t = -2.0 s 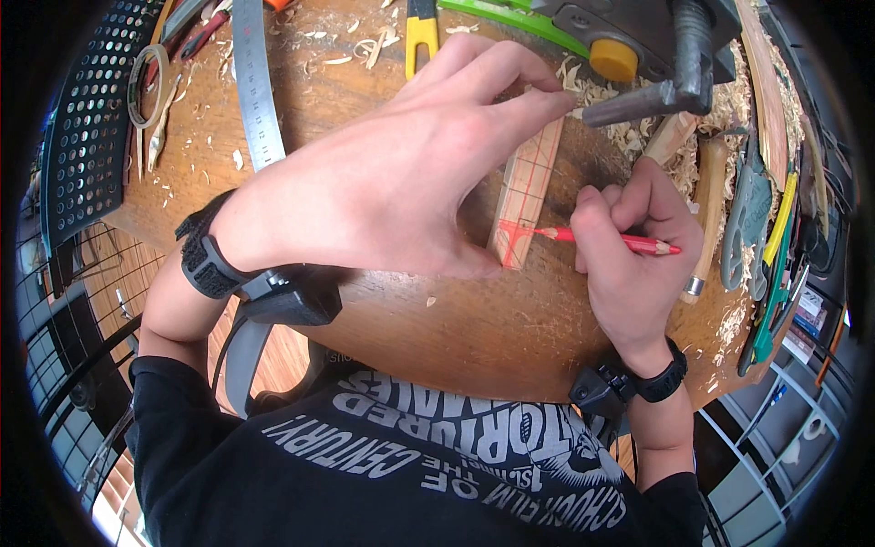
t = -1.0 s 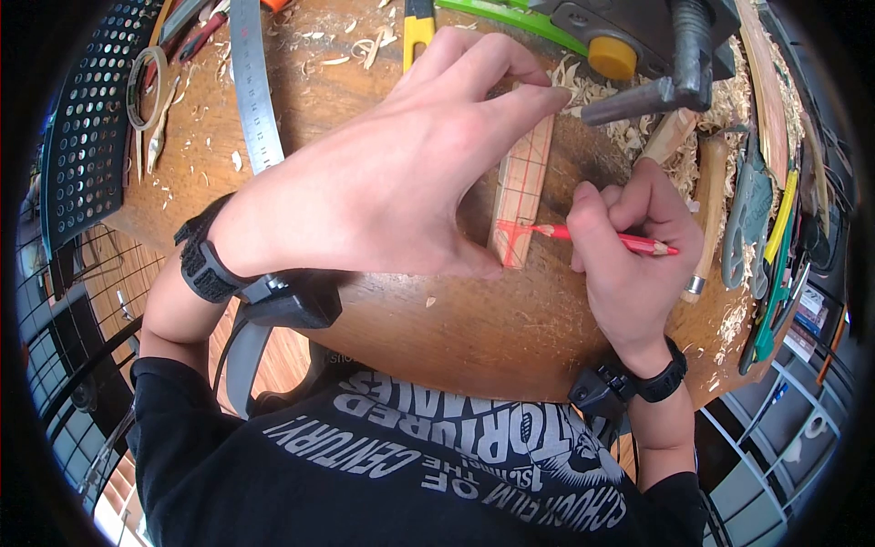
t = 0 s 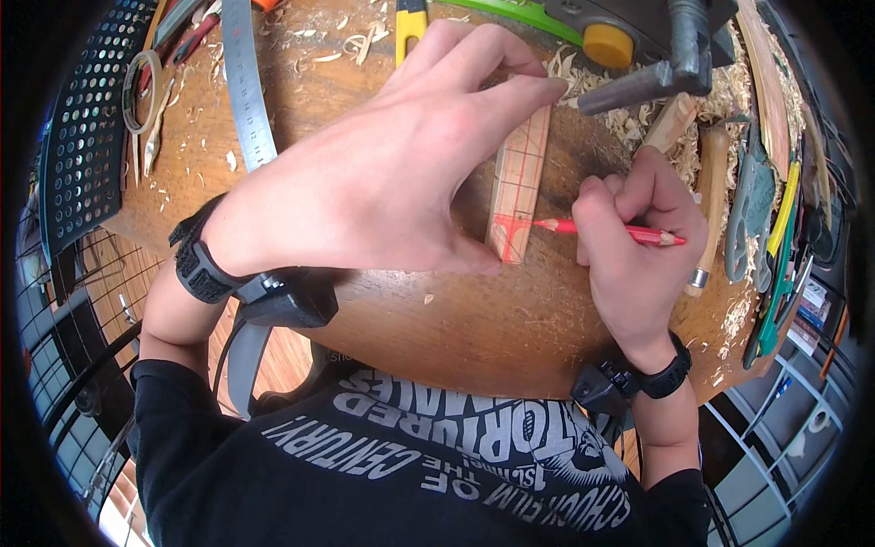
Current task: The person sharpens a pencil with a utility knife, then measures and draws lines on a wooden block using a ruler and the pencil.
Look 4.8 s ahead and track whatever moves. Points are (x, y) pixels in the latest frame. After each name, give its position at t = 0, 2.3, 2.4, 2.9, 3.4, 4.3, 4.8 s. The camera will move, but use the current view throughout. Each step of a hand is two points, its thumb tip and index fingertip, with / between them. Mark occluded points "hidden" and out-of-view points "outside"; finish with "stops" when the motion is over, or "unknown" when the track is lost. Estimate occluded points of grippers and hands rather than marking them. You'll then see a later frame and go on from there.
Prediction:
red pencil: (610, 231) (607, 232) (606, 233) (599, 239) (585, 229) stops
left hand: (477, 227)/(573, 97) (468, 219)/(560, 90) (471, 227)/(566, 92) (480, 210)/(565, 88) (482, 230)/(586, 105) (457, 193)/(539, 86) (459, 193)/(542, 89)
right hand: (578, 192)/(616, 227) (580, 182)/(623, 226) (578, 182)/(620, 228) (553, 188)/(602, 223) (551, 178)/(601, 226) (562, 177)/(610, 224) (559, 179)/(605, 222)

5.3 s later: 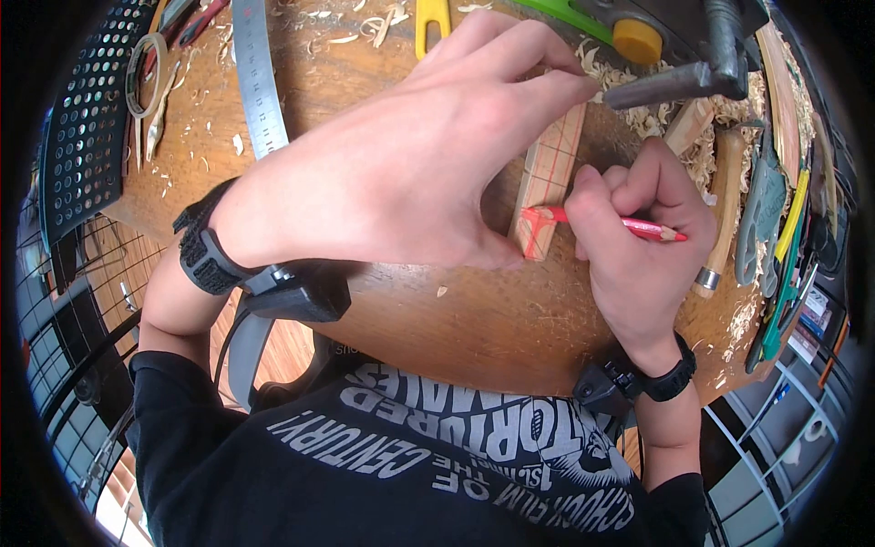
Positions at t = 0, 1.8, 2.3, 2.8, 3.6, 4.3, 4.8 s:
red pencil: (611, 223) (611, 225) (608, 221) (608, 225) (679, 211) (708, 223) (707, 218)
right hand: (581, 173)/(628, 219) (579, 174)/(629, 221) (576, 172)/(626, 220) (577, 177)/(624, 223) (671, 148)/(690, 199) (717, 156)/(712, 208) (713, 146)/(708, 199)

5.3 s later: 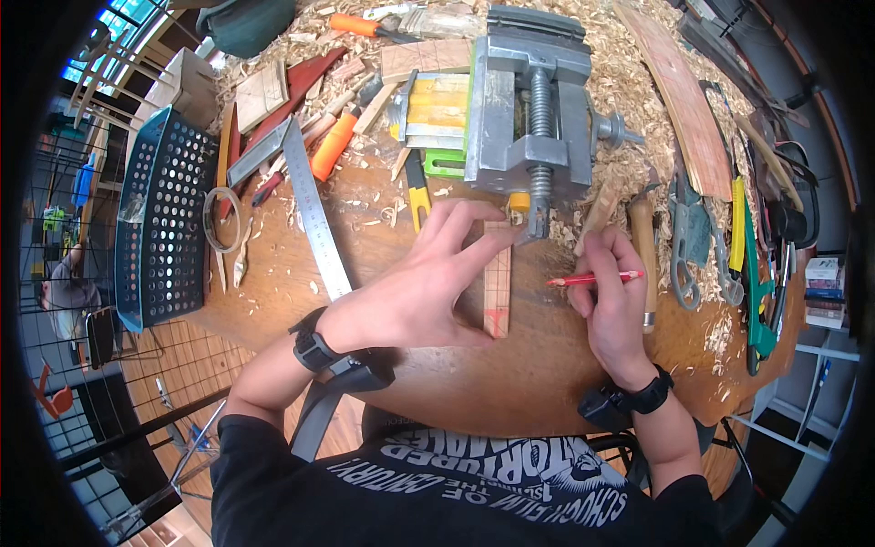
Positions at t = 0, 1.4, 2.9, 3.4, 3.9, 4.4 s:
small wooden block with grid lines and red marks: (498, 280) (511, 300) (499, 297) (498, 302) (493, 297) (493, 297)
red pencil: (596, 278) (588, 285) (610, 310) (579, 300) (597, 297) (605, 298)
steel try square ruler: (304, 189) (304, 189) (304, 189) (304, 189) (304, 189) (316, 204)
left hand: (481, 331)/(522, 230) (476, 382)/(540, 249) (487, 272)/(474, 247) (491, 250)/(471, 253) (396, 152)/(403, 165) (321, 212)/(305, 229)
right hand: (588, 235)/(595, 268) (539, 296)/(567, 295) (578, 275)/(555, 316) (551, 275)/(563, 288) (572, 262)/(551, 298) (572, 262)/(551, 293)

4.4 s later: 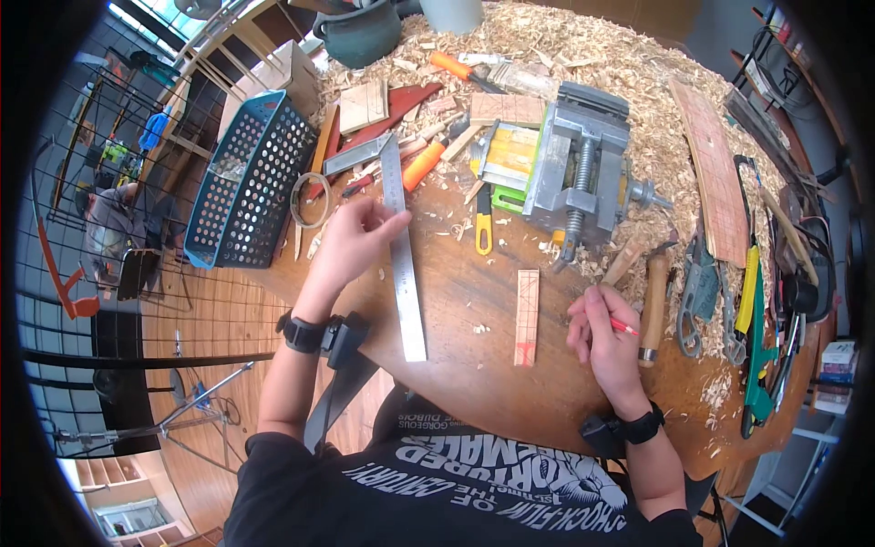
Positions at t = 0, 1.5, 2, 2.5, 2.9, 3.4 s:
red pencil: (614, 323) (573, 323) (560, 329) stops
steel try square ruler: (395, 209) (490, 264) (491, 272) stops
left hand: (409, 213)/(391, 224) (506, 320)/(489, 314) (502, 332)/(482, 326) stops
right hand: (593, 289)/(573, 313) (538, 329)/(550, 301) (527, 338)/(536, 309) stops

